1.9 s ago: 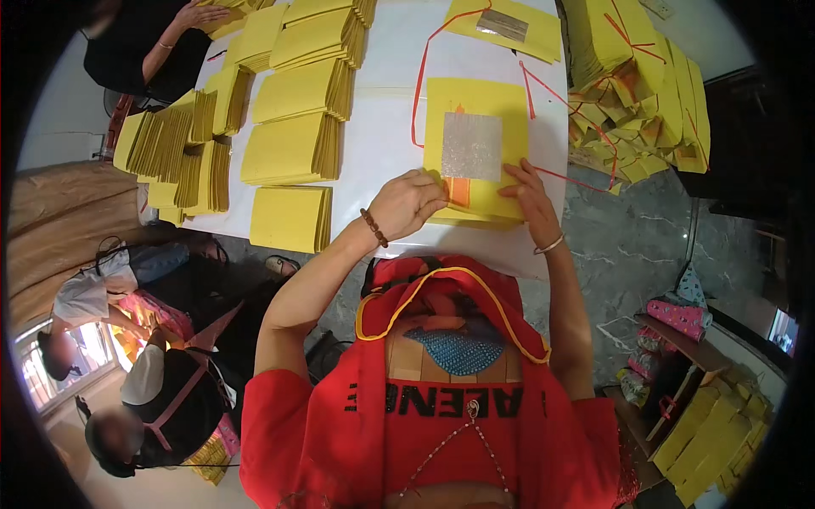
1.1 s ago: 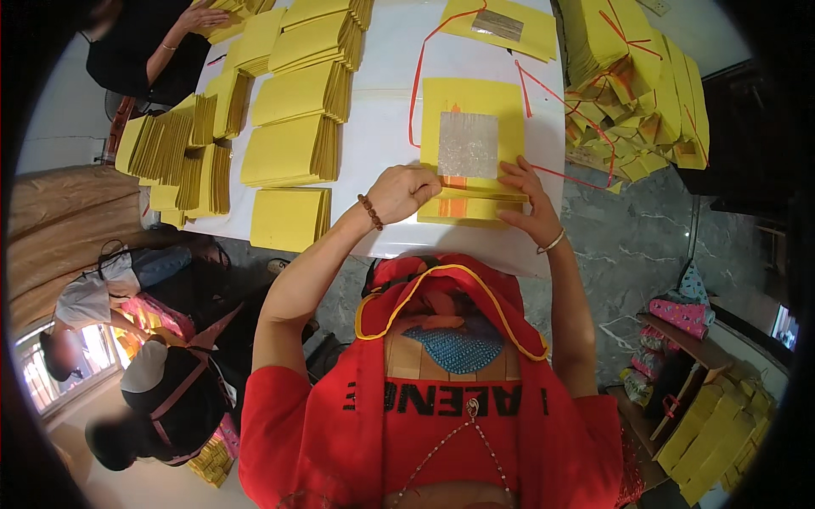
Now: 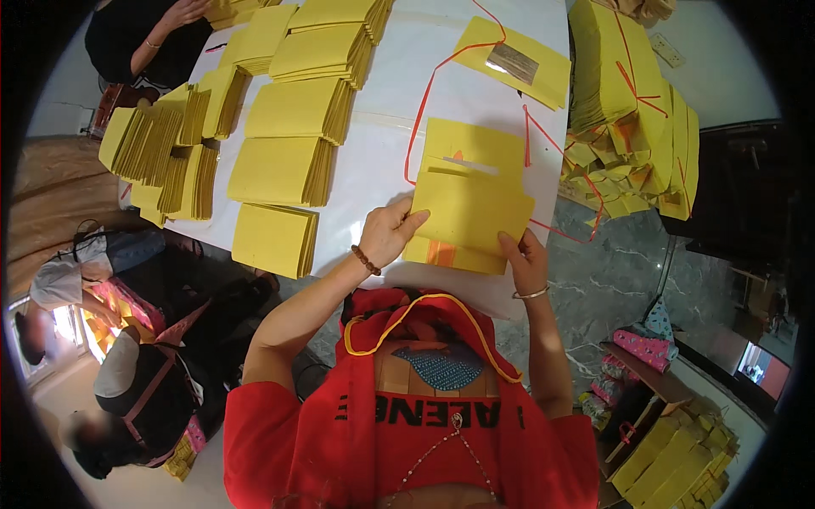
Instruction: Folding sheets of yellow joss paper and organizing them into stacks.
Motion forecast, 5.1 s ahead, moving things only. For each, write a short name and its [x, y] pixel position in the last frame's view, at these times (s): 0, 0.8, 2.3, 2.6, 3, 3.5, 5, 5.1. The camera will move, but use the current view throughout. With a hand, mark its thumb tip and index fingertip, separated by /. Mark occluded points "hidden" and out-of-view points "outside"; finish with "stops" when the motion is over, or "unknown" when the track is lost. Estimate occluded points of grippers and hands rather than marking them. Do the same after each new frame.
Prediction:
yellow joss paper sheets with silver foil: [470, 214] [471, 205] [476, 210] [472, 199] [465, 198] [466, 204] [420, 236] [321, 255]
left hand: [426, 215]/[421, 213] [428, 203]/[419, 204] [462, 233]/[479, 198] [449, 234]/[466, 180] [440, 232]/[435, 176] unknown
right hand: [502, 237]/[502, 232] [506, 228]/[509, 221] [444, 216]/[465, 173] [448, 203]/[473, 170] unknown

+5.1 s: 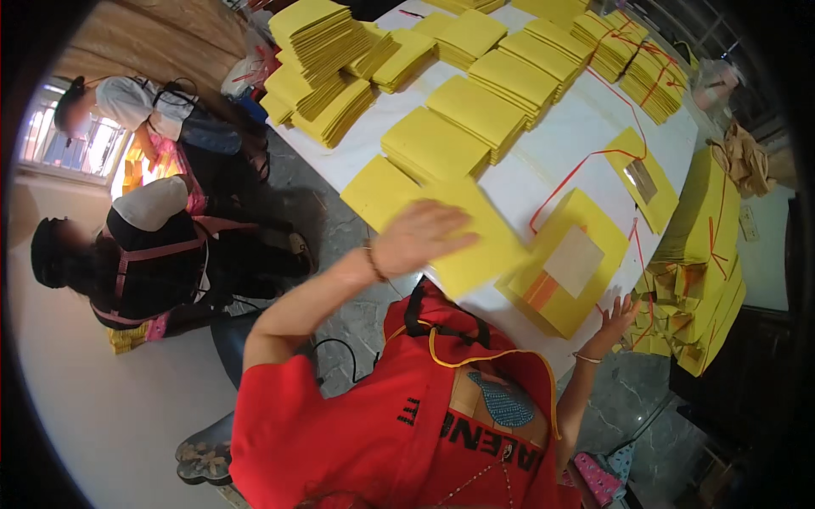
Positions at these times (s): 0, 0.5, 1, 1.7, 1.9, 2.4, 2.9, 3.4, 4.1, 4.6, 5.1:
yellow joss paper sheets with silver foil: [469, 239] [391, 202] stops
left hand: [441, 243]/[474, 233] [379, 219]/[400, 206] [359, 243]/[391, 203] [517, 298]/[530, 286] [525, 289]/[523, 283] [533, 262]/[526, 260] [512, 285]/[531, 286] [520, 297]/[531, 285] [523, 279]/[522, 277] [517, 284]/[514, 281] [525, 279]/[527, 272]
right hand: [631, 313]/[637, 300] [601, 301]/[613, 286] [577, 300]/[592, 287] [567, 302]/[573, 294] [570, 303]/[572, 295] [567, 313]/[573, 299] [559, 310]/[571, 298] [560, 314]/[571, 300] [574, 314]/[574, 299] [577, 313]/[572, 299] [561, 313]/[573, 296]

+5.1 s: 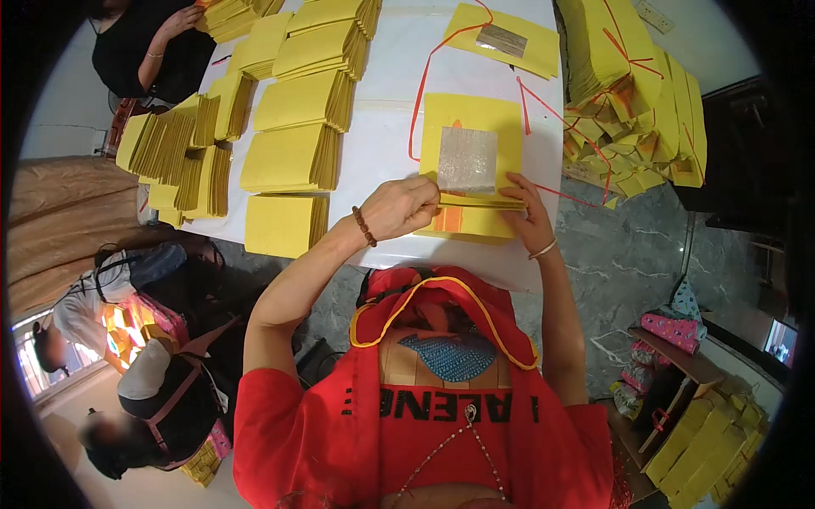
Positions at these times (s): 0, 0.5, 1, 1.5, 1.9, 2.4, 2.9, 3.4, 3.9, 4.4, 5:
yellow joss paper sheets with silver foil: [470, 157] [471, 159] [468, 187] [471, 185] [469, 183] stops
left hand: [430, 211]/[429, 204] [413, 196]/[434, 173] [415, 226]/[427, 214] [420, 192]/[422, 195] [420, 187]/[424, 190] [417, 187]/[410, 174] [420, 189]/[416, 173] [419, 187]/[416, 173] [417, 182]/[411, 168] [478, 258]/[489, 204] [471, 235]/[488, 203]
right hand: [502, 215]/[502, 192] [505, 215]/[504, 193] [507, 241]/[505, 227] [505, 189]/[506, 183] [504, 199]/[514, 180] [501, 197]/[510, 183] [502, 199]/[508, 189] [502, 198]/[506, 190] [502, 194]/[506, 188] [501, 194]/[505, 187] [459, 211]/[480, 170]

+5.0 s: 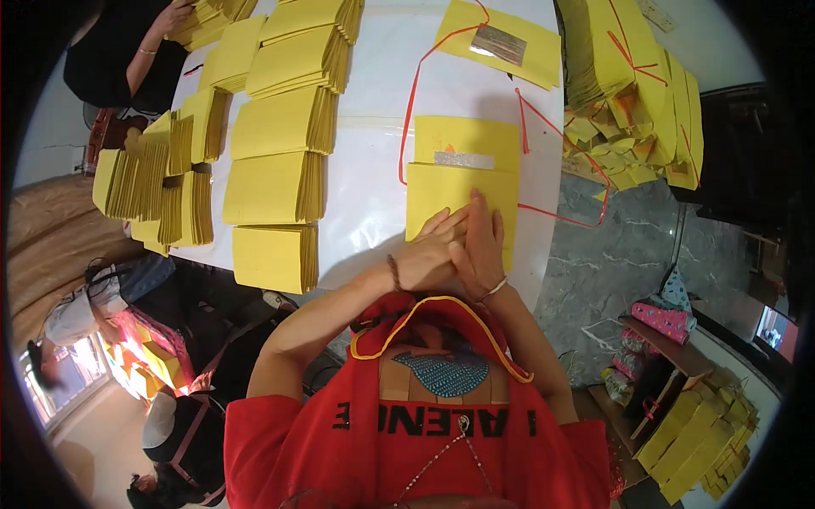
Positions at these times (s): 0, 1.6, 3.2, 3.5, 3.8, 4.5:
yellow joss paper sheets with silver foil: [461, 206] [465, 199] [286, 247] [286, 243] [282, 247] [271, 259]
left hand: [463, 264]/[481, 229] [451, 240]/[453, 186] [276, 276]/[287, 246] [281, 276]/[288, 242] unknown
right hand: [452, 244]/[473, 198] [474, 230]/[487, 177] [524, 203]/[523, 183] [519, 203]/[521, 182] [516, 203]/[518, 182] [484, 232]/[485, 215]

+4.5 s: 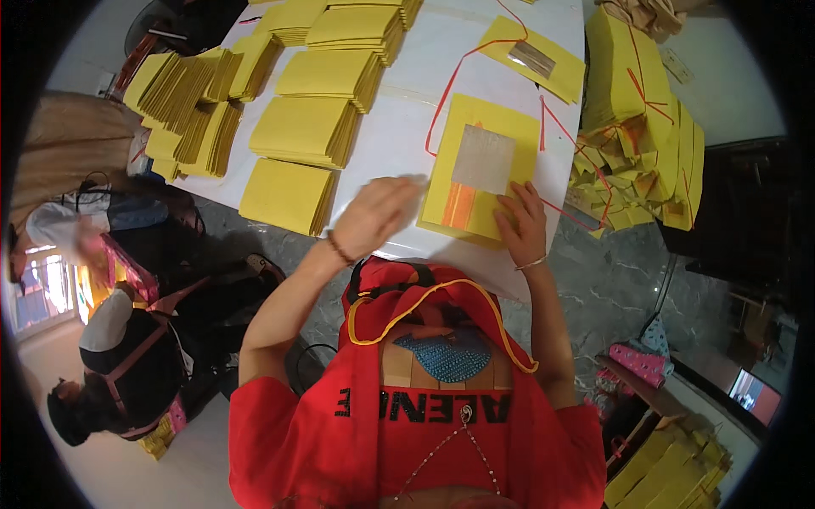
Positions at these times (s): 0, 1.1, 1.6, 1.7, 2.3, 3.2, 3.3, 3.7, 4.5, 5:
yellow joss paper sheets with silver foil: [481, 165] [491, 166] [491, 164] [491, 164] [491, 160] [487, 189] [485, 190] [493, 186] [489, 179] [491, 177]
left hand: [401, 216]/[417, 185] [452, 207]/[446, 206] [452, 207]/[448, 204] [451, 207]/[448, 204] [451, 200]/[447, 199] [429, 208]/[448, 199] [431, 207]/[443, 197] [451, 178]/[446, 178] [448, 173]/[439, 178] [447, 170]/[439, 174]
right hand: [500, 215]/[504, 198] [515, 225]/[507, 213] [518, 221]/[506, 212] [518, 221]/[507, 212] [507, 221]/[506, 209] [514, 242]/[507, 230] [509, 246]/[504, 233] [515, 209]/[514, 201] [513, 209]/[521, 195] [517, 204]/[523, 194]

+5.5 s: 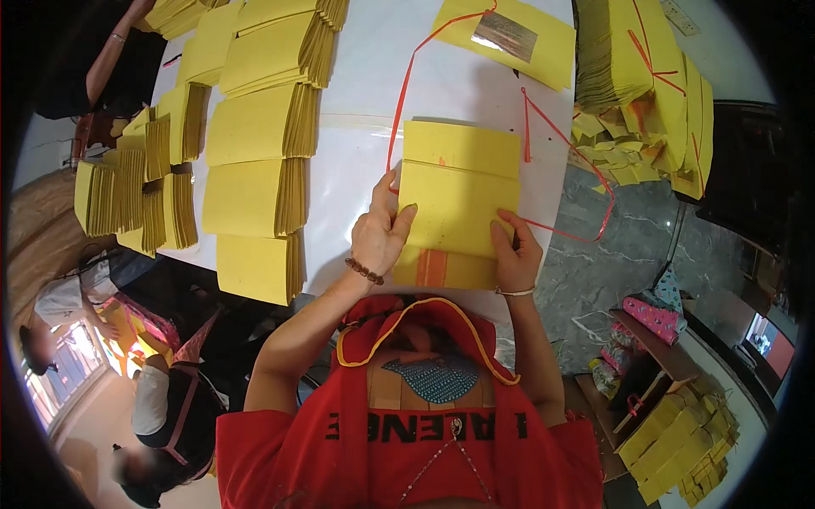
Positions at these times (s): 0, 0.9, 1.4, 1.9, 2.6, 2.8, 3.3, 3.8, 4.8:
yellow joss paper sheets with silver foil: [457, 209] [458, 207] [457, 207] [456, 208] [460, 193] [462, 191] [460, 189] [457, 190] [247, 270]
left hand: [406, 208]/[389, 172] [419, 230]/[439, 212] [433, 265]/[456, 231] [427, 243]/[434, 222] [480, 246]/[491, 206] [478, 246]/[487, 198] [473, 237]/[478, 190] [469, 236]/[475, 205] [252, 286]/[252, 268]
right hand: [494, 227]/[499, 213] [496, 222]/[501, 207] [491, 227]/[498, 210] [417, 273]/[438, 231] [501, 226]/[498, 212] [474, 213]/[493, 177] [463, 214]/[486, 173] [492, 199]/[515, 162] [533, 201]/[538, 181]

